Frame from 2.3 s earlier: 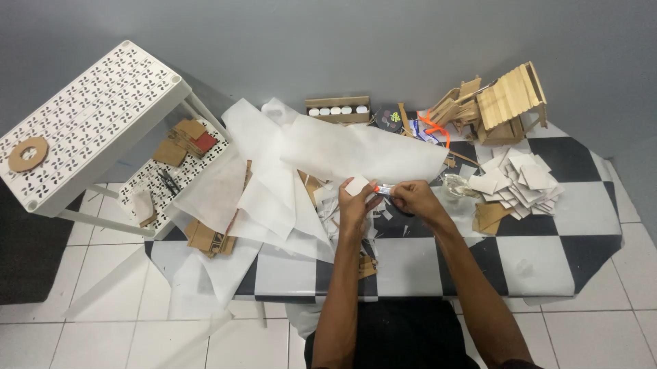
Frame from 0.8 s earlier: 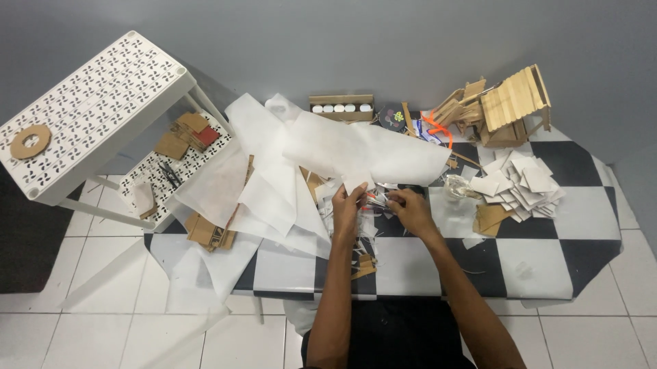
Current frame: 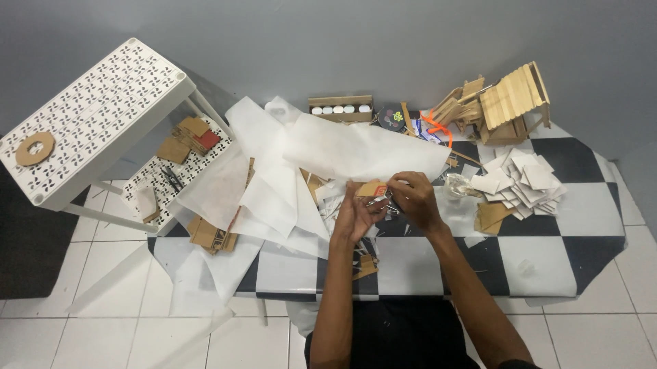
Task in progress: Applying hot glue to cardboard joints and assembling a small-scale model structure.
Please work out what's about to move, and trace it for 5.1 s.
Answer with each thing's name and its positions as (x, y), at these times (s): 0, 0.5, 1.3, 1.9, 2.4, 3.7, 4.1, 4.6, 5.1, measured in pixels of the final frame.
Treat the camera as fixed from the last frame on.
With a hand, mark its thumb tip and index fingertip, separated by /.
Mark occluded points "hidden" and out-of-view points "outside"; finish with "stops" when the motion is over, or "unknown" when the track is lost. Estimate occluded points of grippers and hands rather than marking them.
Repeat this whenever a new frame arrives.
small cardboard square with white face: (371, 190) (373, 187) (353, 169) (357, 183) (360, 184) (364, 184) (364, 184) (366, 183) (358, 179)
black-handled scissors: (392, 208) (396, 198) (403, 220) (395, 215) (390, 214) (393, 212) (391, 206) stops
left hand: (349, 182)/(375, 181) (376, 182)/(371, 176) (357, 167)/(352, 164) (360, 180)/(355, 175) (370, 184)/(360, 175) (374, 184)/(364, 175) (375, 184)/(365, 174) (375, 185)/(366, 176) (363, 176)/(353, 171)
right hand: (391, 184)/(387, 186) (403, 202)/(404, 189) (418, 237)/(403, 210) (390, 247)/(387, 218) (387, 234)/(380, 213) (389, 234)/(387, 214) (384, 224)/(383, 207) stops

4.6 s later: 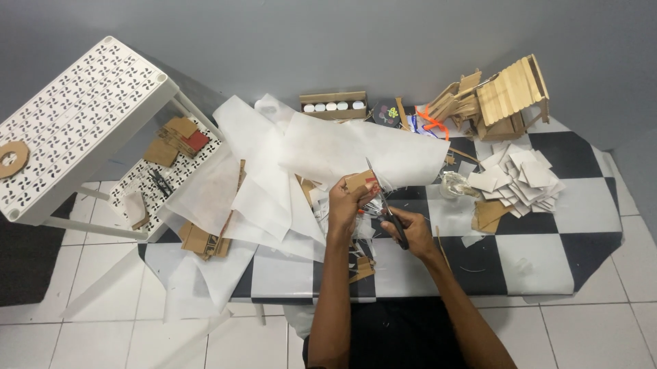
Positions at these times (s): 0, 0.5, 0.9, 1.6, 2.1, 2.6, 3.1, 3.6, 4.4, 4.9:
small cardboard square with white face: (362, 184) (354, 180) (352, 181) (353, 180) (355, 181) (361, 184) (364, 195) (367, 197) (368, 198) (355, 197)
black-handled scissors: (388, 208) (387, 209) (378, 218) (380, 217) (382, 216) (384, 220) (383, 222) (388, 225) (388, 214) (397, 212)
left hand: (372, 186)/(363, 176) (359, 177)/(349, 172) (359, 177)/(342, 172) (360, 177)/(342, 173) (361, 176)/(342, 174) (365, 180)/(347, 177) (372, 192)/(355, 187) (375, 192)/(358, 189) (376, 195)/(360, 187) (354, 191)/(342, 181)
right hand: (381, 226)/(380, 210) (381, 224)/(378, 210) (371, 236)/(367, 220) (375, 235)/(371, 220) (376, 236)/(372, 221) (377, 238)/(375, 225) (376, 239)/(375, 228) (379, 242)/(379, 230) (379, 229)/(379, 220) (385, 227)/(386, 216)

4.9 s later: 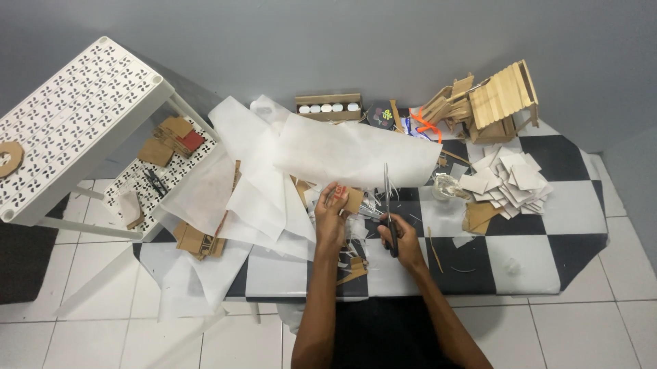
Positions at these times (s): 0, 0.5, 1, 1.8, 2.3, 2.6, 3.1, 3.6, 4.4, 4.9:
small cardboard square with white face: (349, 199) (351, 189) (350, 188) (351, 191) (351, 190) (352, 191) (355, 192) (357, 192) (362, 196) (355, 192)
black-handled scissors: (390, 214) (375, 221) (374, 222) (375, 225) (374, 224) (374, 224) (375, 221) (376, 219) (381, 214) (385, 211)
left hand: (348, 194)/(336, 183) (353, 194)/(343, 186) (355, 195)/(341, 183) (356, 198)/(342, 186) (355, 198)/(343, 186) (357, 198)/(345, 187) (360, 200)/(349, 188) (362, 200)/(351, 189) (370, 203)/(361, 190) (359, 200)/(354, 191)
right hand: (378, 228)/(380, 218) (366, 237)/(365, 220) (366, 240)/(362, 226) (367, 242)/(363, 229) (365, 243)/(365, 230) (365, 242)/(366, 230) (367, 238)/(366, 226) (369, 237)/(370, 226) (370, 228)/(369, 218) (375, 228)/(375, 219)

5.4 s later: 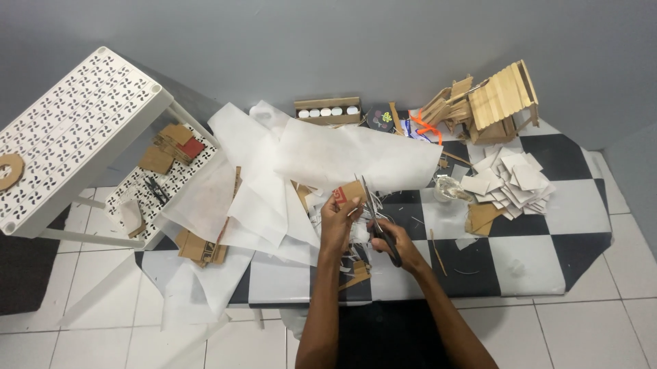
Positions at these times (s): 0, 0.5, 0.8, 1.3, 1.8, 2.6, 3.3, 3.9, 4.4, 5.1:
small cardboard square with white face: (349, 194) (350, 194) (349, 195) (356, 201) (341, 210) (341, 177) (339, 174) (347, 173) stops
black-handled scissors: (378, 223) (376, 224) (375, 225) (380, 229) (408, 212) (393, 193) (398, 196) (399, 200) (397, 200) (394, 198)
left hand: (360, 198)/(353, 189) (361, 199)/(354, 192) (361, 199)/(355, 194) (371, 206)/(364, 201) (351, 215)/(344, 207) (344, 178)/(347, 179) (339, 178)/(343, 175) (357, 188)/(346, 165) (353, 181)/(354, 171) (356, 185)/(342, 165)
right hand: (370, 242)/(365, 226) (369, 242)/(366, 228) (369, 243)/(367, 229) (371, 243)/(371, 230) (392, 225)/(404, 203) (403, 217)/(405, 201) (398, 219)/(400, 210) stops

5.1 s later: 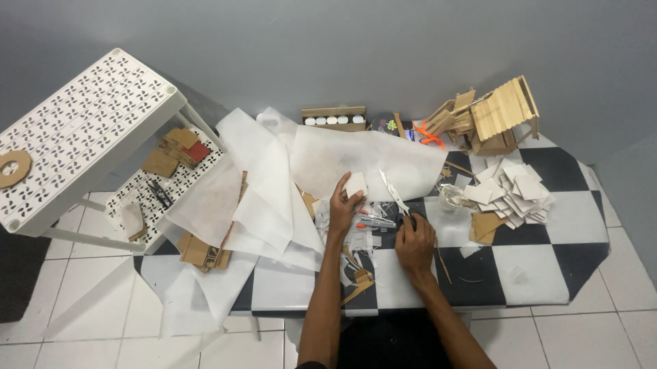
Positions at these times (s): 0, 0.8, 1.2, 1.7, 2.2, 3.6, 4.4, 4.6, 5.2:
small cardboard square with white face: (354, 184) (355, 192) (356, 190) (356, 186) (353, 164) (354, 195) (357, 198) (356, 198) (362, 196)
black-handled scissors: (401, 206) (389, 209) (386, 203) (400, 217) stops
metal stapler with orange tip: (378, 221) (378, 221) (378, 221) (376, 220) (403, 195) (388, 200) (383, 203) stops
left hand: (361, 193)/(347, 173) (358, 189)/(361, 186) (361, 195)/(361, 186) (361, 192)/(348, 177) (356, 169)/(342, 153) (361, 198)/(356, 189) (368, 200)/(364, 190) (368, 200)/(363, 190) (372, 192)/(354, 192)
right hand: (404, 227)/(404, 218) (404, 227)/(405, 218) (389, 212)/(389, 207) (375, 224)/(376, 217) (398, 187)/(400, 204) (385, 197)/(392, 211) (382, 198)/(386, 211) stops

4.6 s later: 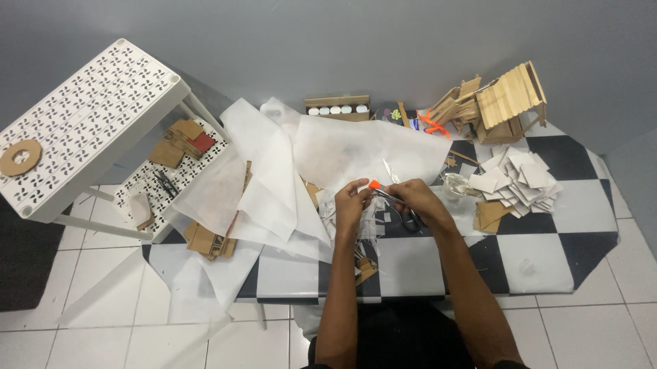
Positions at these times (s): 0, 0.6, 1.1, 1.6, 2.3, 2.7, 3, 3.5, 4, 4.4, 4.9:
metal stapler with orange tip: (387, 194) (388, 197) (401, 195) (391, 196) (392, 195) (397, 194) (393, 192) (387, 197) (390, 196) (383, 194) (380, 199)
left hand: (373, 190)/(368, 180) (377, 181)/(359, 181) (358, 185)/(353, 180) (370, 188)/(362, 186) (375, 190)/(368, 188) (365, 192)/(353, 186) (365, 194)/(359, 188) (372, 193)/(367, 188) (371, 193)/(360, 184) (374, 180)/(357, 183) (364, 185)/(347, 188)
right hand: (386, 189)/(388, 200) (387, 193)/(388, 199) (400, 192)/(399, 202) (389, 190)/(392, 202) (389, 190)/(392, 203) (398, 193)/(403, 207) (392, 190)/(398, 205) (387, 193)/(389, 202) (388, 192)/(390, 201) (382, 191)/(385, 201) (383, 199)/(385, 211)

